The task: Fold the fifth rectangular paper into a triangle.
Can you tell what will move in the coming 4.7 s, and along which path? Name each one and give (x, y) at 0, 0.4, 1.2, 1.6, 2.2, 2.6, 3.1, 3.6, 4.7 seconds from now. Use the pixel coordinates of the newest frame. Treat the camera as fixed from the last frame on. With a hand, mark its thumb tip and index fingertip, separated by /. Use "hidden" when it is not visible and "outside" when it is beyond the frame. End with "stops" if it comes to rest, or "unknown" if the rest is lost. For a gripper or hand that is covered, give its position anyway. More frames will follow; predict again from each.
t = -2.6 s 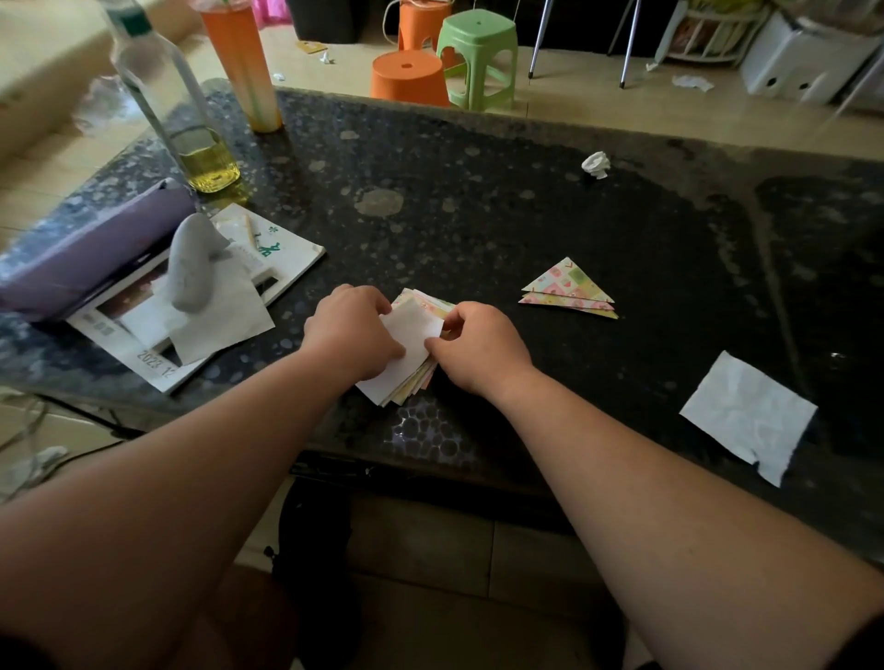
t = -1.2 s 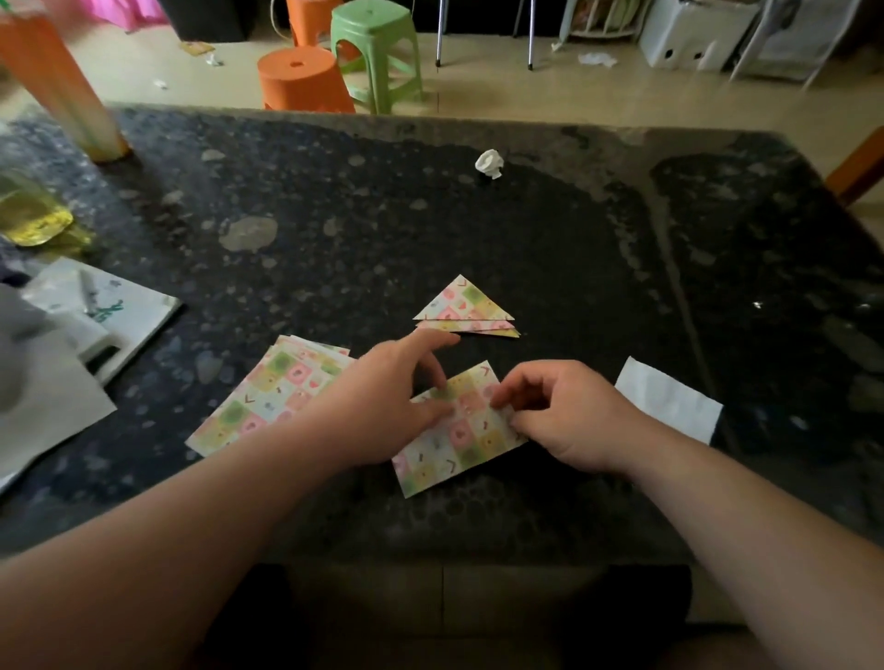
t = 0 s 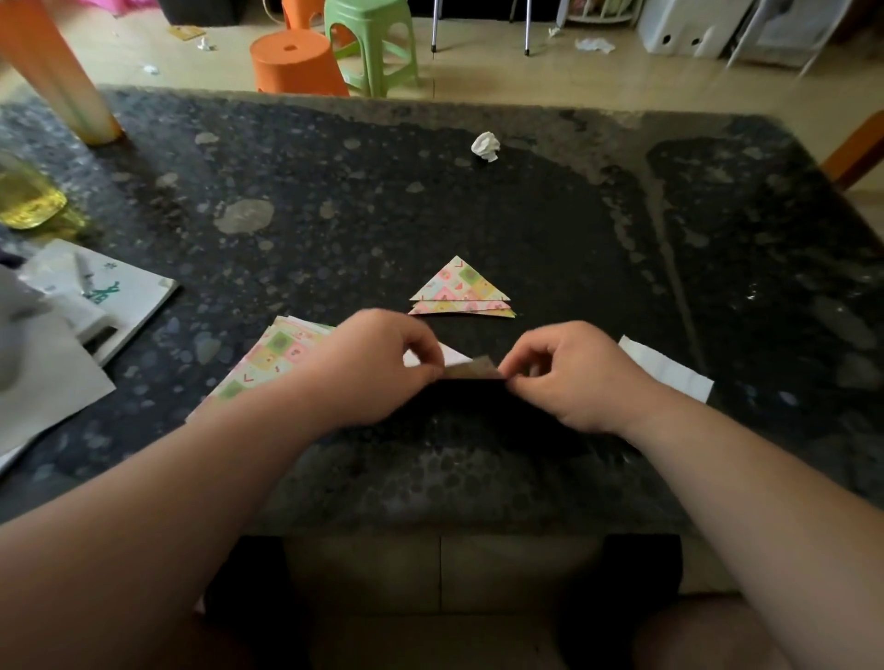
pastel patterned paper sheet with white back: (445, 366) (442, 392) (436, 391) (421, 393) stops
left hand: (441, 363)/(440, 368) (433, 402)/(428, 409) (450, 407)/(435, 379) (495, 496)/(465, 383) (503, 484)/(467, 377) (514, 484)/(472, 376) (511, 481)/(471, 375) (510, 475)/(471, 373) (515, 472)/(474, 370)
right hand: (502, 380)/(504, 380) (471, 403)/(479, 405) (469, 389)/(472, 382) (466, 373)/(464, 373) (466, 368)/(465, 365) (464, 363)/(463, 360) (464, 365)/(464, 360) (513, 363)/(505, 363) (464, 384)/(449, 364)

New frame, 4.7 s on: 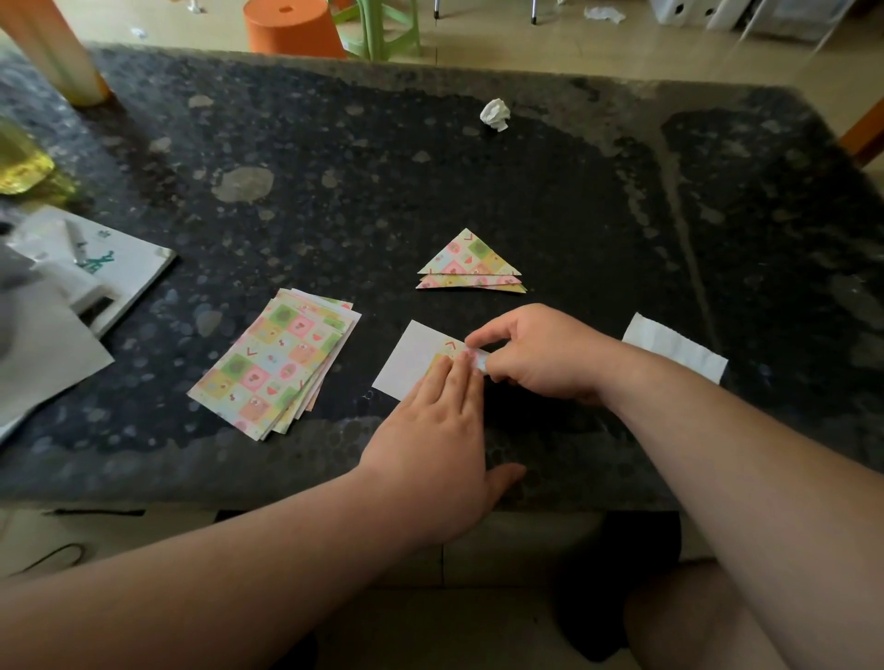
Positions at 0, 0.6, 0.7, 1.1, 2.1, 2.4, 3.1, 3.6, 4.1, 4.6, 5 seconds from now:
left hand: (528, 447)/(486, 344) (526, 447)/(486, 345) (525, 444)/(485, 343) (526, 438)/(483, 339) (525, 444)/(483, 345) (528, 442)/(486, 342) (522, 434)/(482, 342) (515, 437)/(479, 342) (518, 438)/(496, 351) stops
right hand: (475, 359)/(459, 339) (484, 359)/(466, 320) (485, 355)/(465, 319) (481, 363)/(463, 326) (466, 359)/(448, 331) (465, 359)/(446, 340) (510, 365)/(477, 324) (511, 442)/(473, 346) (527, 446)/(491, 347) (538, 371)/(501, 345) (548, 374)/(514, 362)

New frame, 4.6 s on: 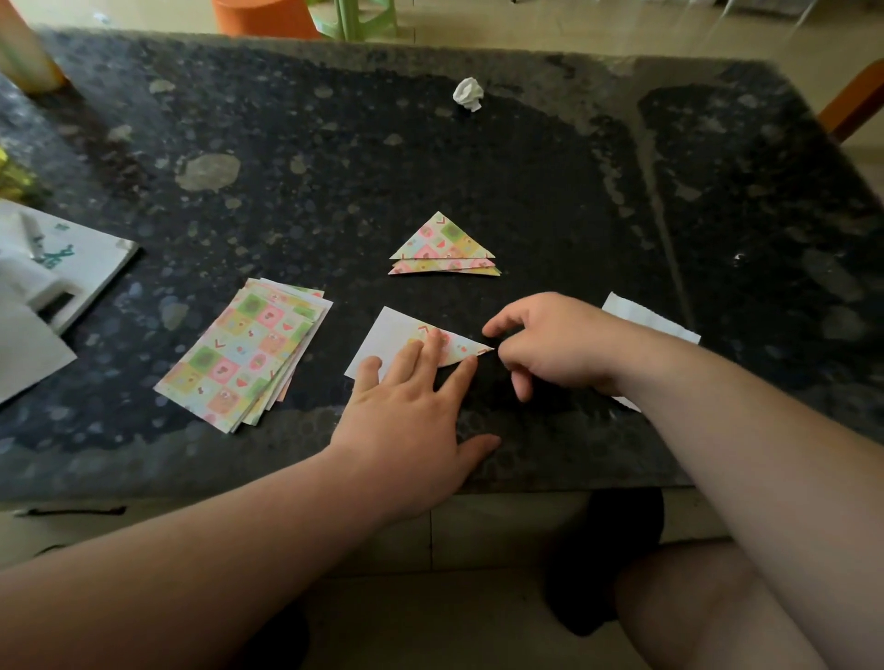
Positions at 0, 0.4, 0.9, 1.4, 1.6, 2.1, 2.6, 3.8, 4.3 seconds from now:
left hand: (499, 425)/(476, 340) (501, 426)/(474, 339) (501, 425)/(475, 340) (499, 425)/(476, 339) (499, 424)/(473, 339) (430, 323)/(414, 297) (426, 328)/(417, 287) stops
right hand: (511, 353)/(475, 328) (521, 356)/(487, 345) (526, 360)/(491, 352) (524, 360)/(488, 350) (527, 361)/(491, 351) (515, 358)/(489, 352) (504, 350)/(488, 350) (476, 335)/(488, 346) (476, 335)/(489, 348)

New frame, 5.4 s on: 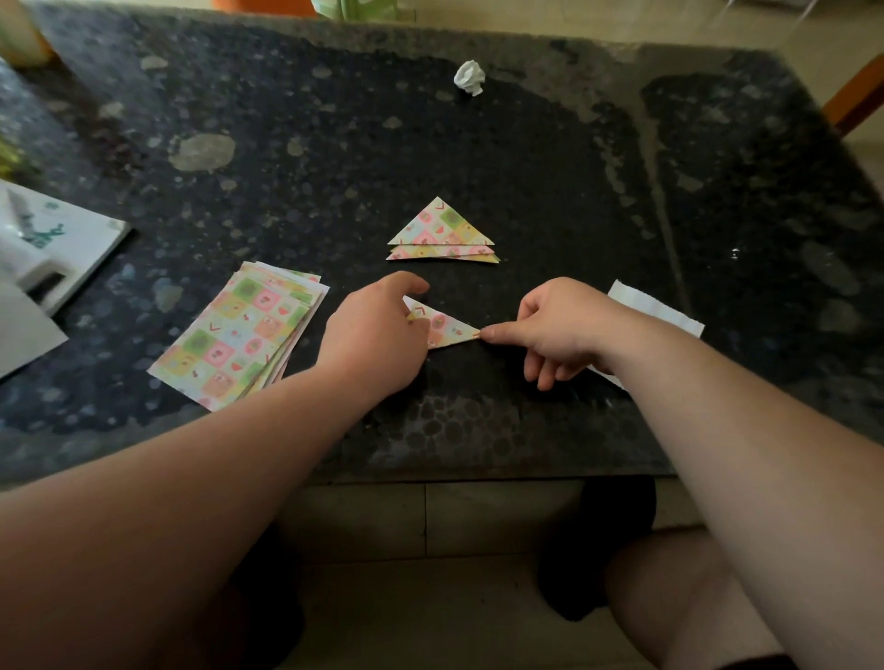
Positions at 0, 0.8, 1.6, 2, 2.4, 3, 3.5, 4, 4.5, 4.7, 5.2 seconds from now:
pastel patterned paper sheet with white back: (421, 327) (411, 325) (406, 328) (407, 328) (406, 328) (408, 327) (407, 329) (400, 327) (403, 324) (403, 324) (411, 327)
left hand: (418, 312)/(423, 275) (479, 370)/(477, 325) (508, 406)/(475, 316) (505, 418)/(470, 318) (517, 415)/(479, 316) (484, 405)/(447, 326) (429, 410)/(390, 353) (403, 397)/(389, 358) (399, 348)/(395, 369) (401, 350)/(394, 365) (401, 353)/(393, 362)
right hand: (481, 331)/(516, 343) (481, 327)/(513, 339) (480, 330)/(514, 333) (479, 328)/(512, 322) (480, 328)/(517, 336) (485, 331)/(518, 339) (484, 333)/(518, 336) (440, 335)/(465, 342) (410, 348)/(430, 357) (421, 344)/(436, 354) (502, 338)/(507, 345)

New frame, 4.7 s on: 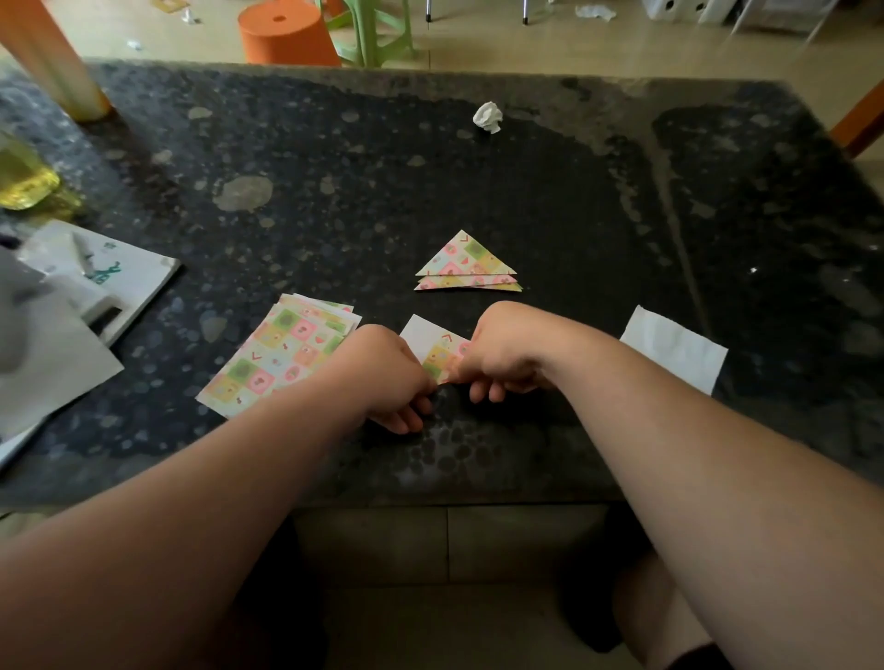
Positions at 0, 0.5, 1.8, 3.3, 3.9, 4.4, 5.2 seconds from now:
pastel patterned paper sheet with white back: (434, 352) (440, 355) (429, 357) (445, 359) (467, 338) (484, 371) (482, 379)
left hand: (432, 378)/(425, 391) (432, 380)/(425, 389) (385, 393)/(379, 400) (435, 343)/(406, 301) (442, 363)/(454, 340) (462, 363)/(468, 334) (479, 449)/(480, 401)
right hand: (451, 371)/(465, 381) (528, 364)/(533, 371) (456, 373)/(465, 375) (464, 368)/(469, 376) (514, 379)/(489, 290) (500, 395)/(494, 391) (493, 398)/(497, 406)

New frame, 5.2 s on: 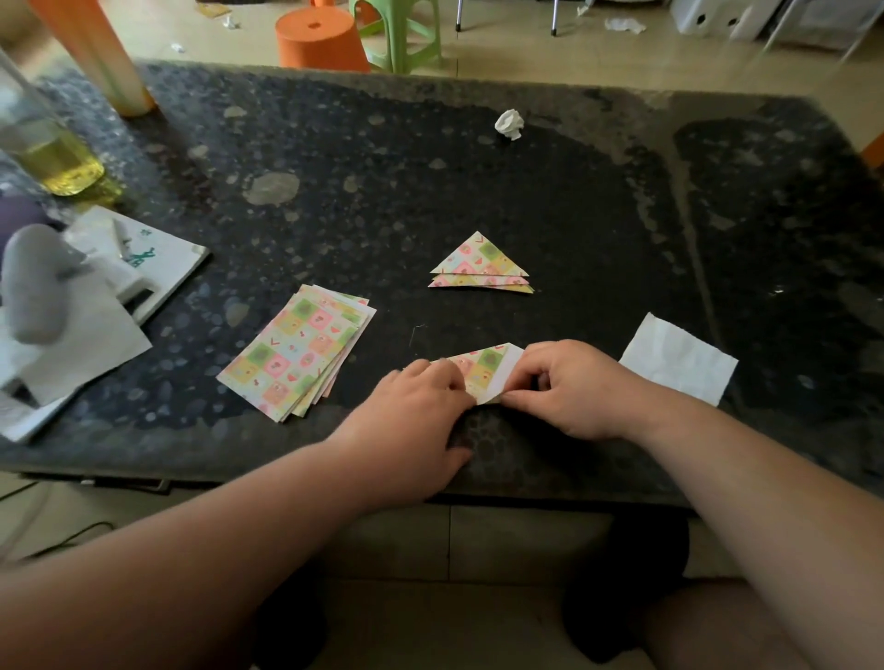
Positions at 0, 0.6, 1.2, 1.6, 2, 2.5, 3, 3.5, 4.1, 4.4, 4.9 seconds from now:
left hand: (481, 441)/(485, 395) (488, 444)/(478, 372) (476, 454)/(483, 379) (497, 408)/(497, 340) (474, 426)/(487, 367) (470, 454)/(484, 380) (488, 461)/(490, 374) (486, 470)/(488, 379) (489, 469)/(489, 380) (491, 467)/(491, 378) (492, 478)/(490, 384)

